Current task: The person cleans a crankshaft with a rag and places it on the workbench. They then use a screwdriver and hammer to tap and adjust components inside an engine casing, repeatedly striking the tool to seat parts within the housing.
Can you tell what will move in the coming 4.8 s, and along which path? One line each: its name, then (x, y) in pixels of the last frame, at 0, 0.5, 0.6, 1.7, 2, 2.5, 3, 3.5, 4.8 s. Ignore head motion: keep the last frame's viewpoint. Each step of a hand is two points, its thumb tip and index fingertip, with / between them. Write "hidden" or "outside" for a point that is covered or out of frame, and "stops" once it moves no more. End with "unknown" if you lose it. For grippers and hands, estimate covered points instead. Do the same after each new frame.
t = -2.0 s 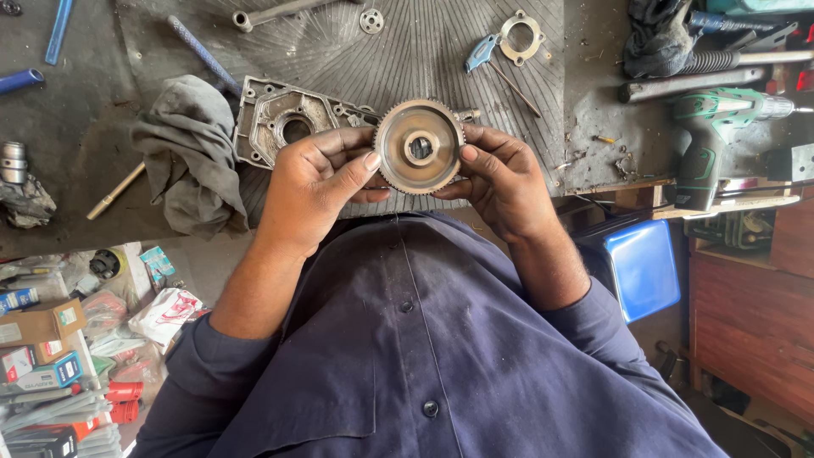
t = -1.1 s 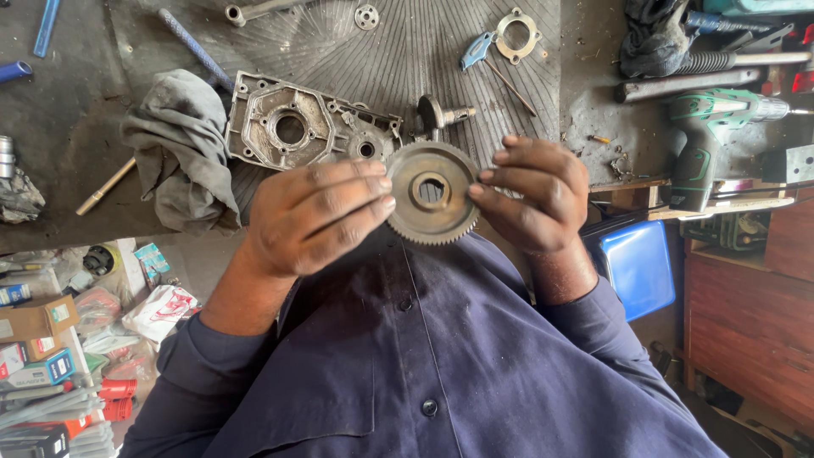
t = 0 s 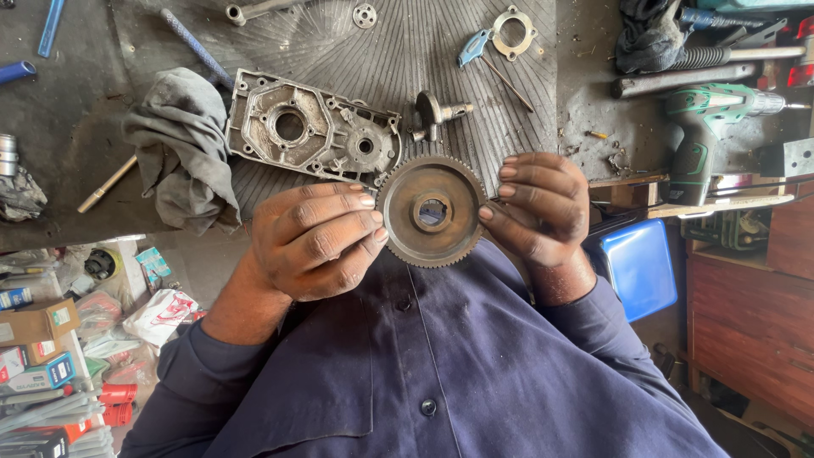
round steel gear: (432, 211) (432, 214) (432, 217) (409, 152) (407, 150) (403, 151) (420, 102) outside outside
grey metal engine casing: (313, 129) (313, 129) (313, 129) (313, 129) (313, 129) (313, 129) (313, 129) (313, 129) (364, 82)
left hand: (393, 227)/(381, 238) (387, 223)/(385, 230) (393, 223)/(386, 231) (357, 147)/(367, 133) (348, 146)/(365, 133) (363, 157)/(363, 135) (351, 145)/(354, 118) (287, 145)/(287, 127) (226, 154)/(208, 115)
right hand: (465, 209)/(481, 215) (465, 208)/(484, 220) (461, 206)/(482, 224) (467, 147)/(448, 140) (470, 145)/(449, 138) (444, 159)/(436, 140) (450, 103)/(446, 93) (446, 47)/(450, 16) (432, 138)/(394, 99)

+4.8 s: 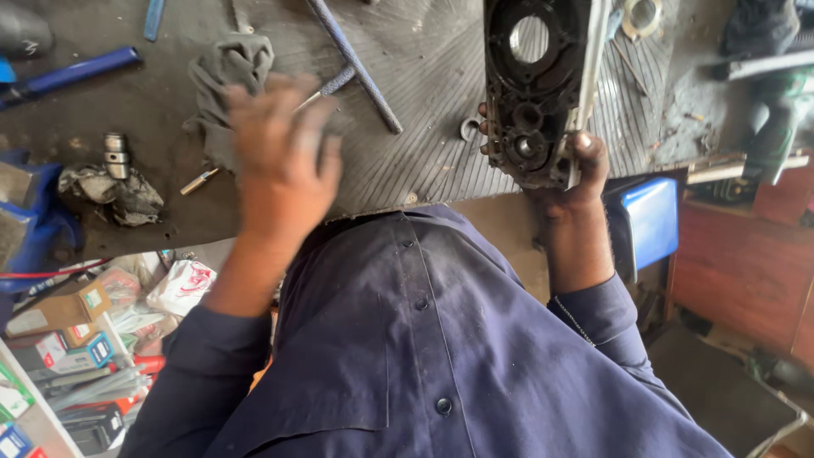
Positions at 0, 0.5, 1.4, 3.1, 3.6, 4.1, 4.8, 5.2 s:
grey metal engine casing: (538, 83) (557, 140) (463, 122) (446, 126) (418, 138) (430, 118) (446, 118) (446, 118)
grey cloth rag: (229, 89) (229, 89) (229, 89) (229, 89) (229, 89) (229, 89) (219, 85) (254, 109)
small metal ring bushing: (469, 129) (462, 126) (459, 143) hidden hidden hidden hidden hidden
left hand: (332, 142)/(325, 104) (450, 139)/(458, 114) (446, 167)/(446, 124) unknown
right hand: (583, 134)/(509, 81) (603, 182)/(528, 137) (506, 100)/(506, 77) (439, 194)/(485, 83) (447, 203)/(455, 91) (458, 164)/(448, 109) (562, 143)/(576, 126) (591, 111)/(593, 101)

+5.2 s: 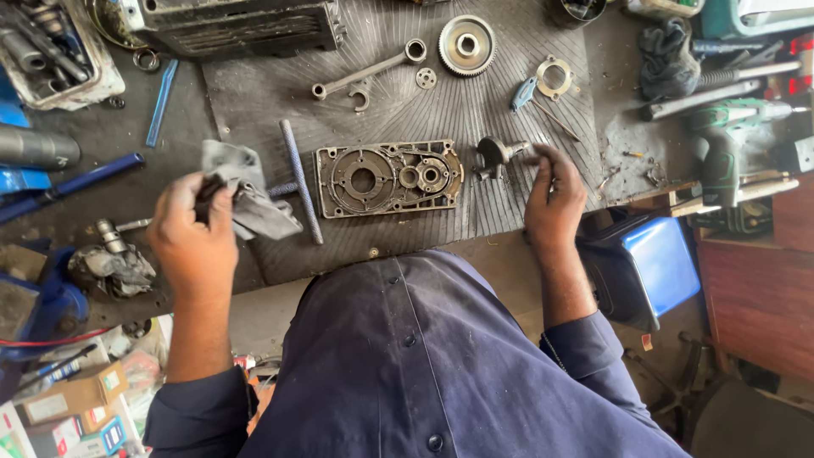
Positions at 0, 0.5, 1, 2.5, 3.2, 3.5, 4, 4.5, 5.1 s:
small steel crankshaft: (499, 155) (491, 154) (484, 153) (477, 159) (511, 171) (531, 151) (526, 154) (504, 154) (492, 145)
grey cloth rag: (242, 191) (487, 148) (586, 149) (591, 141) (487, 222) (508, 223) (516, 221) (504, 210) (548, 131)
left hand: (229, 191)/(208, 178) (500, 227)/(497, 180) (478, 189)/(471, 126) (481, 191)/(473, 139) (537, 215)/(513, 120) (537, 217)/(507, 116) (536, 218)/(507, 116) (516, 183)/(514, 140) (495, 164)/(505, 173)
right hand: (536, 161)/(537, 152) (486, 158)/(507, 122) (591, 149)/(570, 153) (644, 109)/(597, 102) (507, 217)/(512, 161) (536, 199)/(522, 144) (529, 212)/(538, 149) (512, 209)/(529, 166) (567, 141)/(567, 112)

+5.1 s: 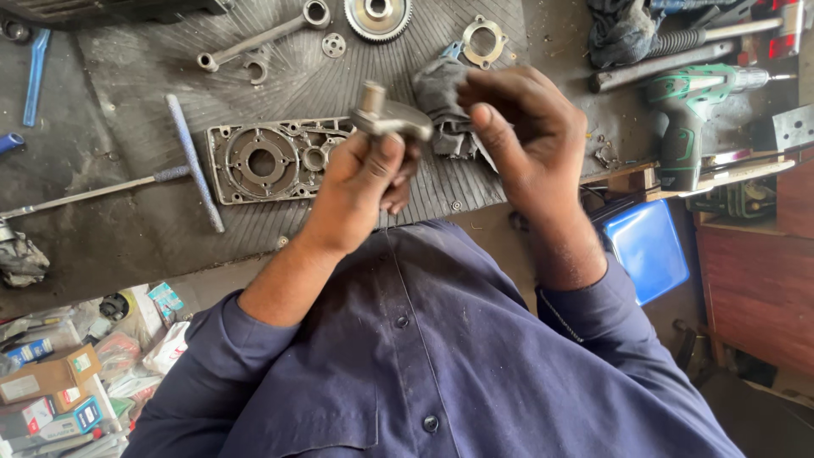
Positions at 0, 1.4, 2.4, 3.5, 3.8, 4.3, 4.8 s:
small steel crankshaft: (385, 122) (417, 174) (394, 237) (343, 238) (365, 189) (400, 111) (434, 38)
grey cloth rag: (445, 104) (456, 97) (443, 259) (339, 253) (303, 238) (385, 241) (547, 145)
left hand: (385, 143)/(415, 155) (434, 203)/(440, 194) (391, 270)/(405, 257) (326, 266)/(342, 249) (311, 270)/(339, 245) (368, 270)/(386, 259) (435, 65)/(402, 41)
right hand: (466, 116)/(468, 81) (478, 131)/(486, 112) (425, 188)/(404, 179) (349, 222)/(355, 199) (337, 216)/(346, 207) (402, 210)/(409, 190) (634, 118)/(586, 92)

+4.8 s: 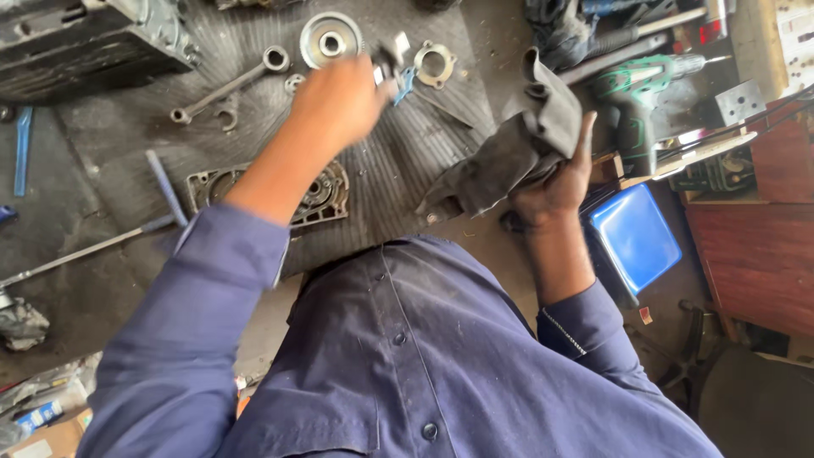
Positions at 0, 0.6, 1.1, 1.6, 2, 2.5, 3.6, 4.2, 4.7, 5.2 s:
small steel crankshaft: (389, 66) (397, 39) stops
grey cloth rag: (511, 150) (457, 114) (398, 164) (479, 163) (500, 99) (495, 99) (438, 163) (438, 111) (456, 54) (471, 4)
left hand: (395, 90)/(362, 73) (473, 188)/(475, 129) (341, 68)/(359, 87) (507, 251)/(513, 205) (420, 151)/(435, 120) (448, 199)/(458, 147) (420, 159)/(443, 162) (482, 175)/(423, 78) unknown
right hand: (587, 114)/(539, 97) (562, 117)/(451, 114) (421, 241)/(399, 146) (473, 128)/(487, 89) (491, 81)/(484, 55) (467, 101)/(468, 84) (424, 177)/(422, 126) (499, 140)/(432, 69) unknown

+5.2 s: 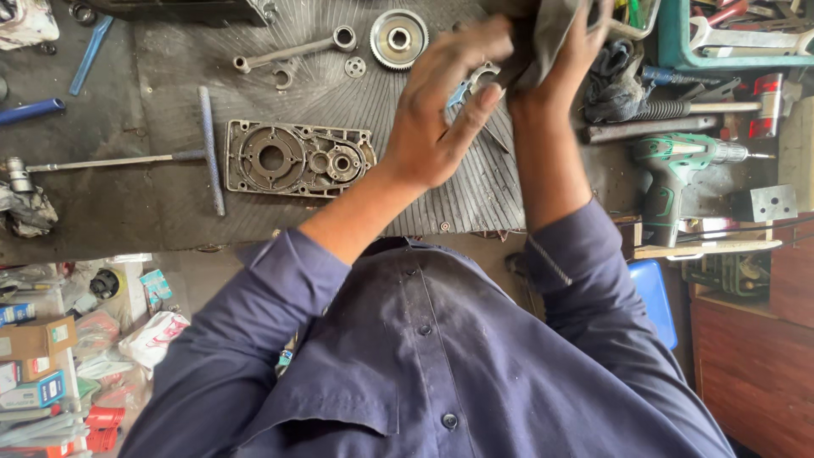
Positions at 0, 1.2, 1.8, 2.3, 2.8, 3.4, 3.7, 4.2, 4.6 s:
grey cloth rag: (541, 36) (329, 202) (93, 164) (153, 111) (124, 110) stops
left hand: (512, 101)/(505, 26) (336, 215)/(345, 170) (106, 168)/(78, 158) (170, 134)/(148, 104) (200, 175)/(190, 147) (206, 158)/(195, 157) (237, 179)/(235, 168) (303, 209)/(301, 115) (332, 206)/(315, 101)
right hand: (569, 4)/outside (491, 177)/(499, 141) (376, 191)/(385, 159) (378, 212)/(395, 173) (388, 216)/(392, 199) (394, 204)/(400, 198) (391, 200)/(400, 195) (440, 154)/(460, 135) (457, 113)/(478, 83)

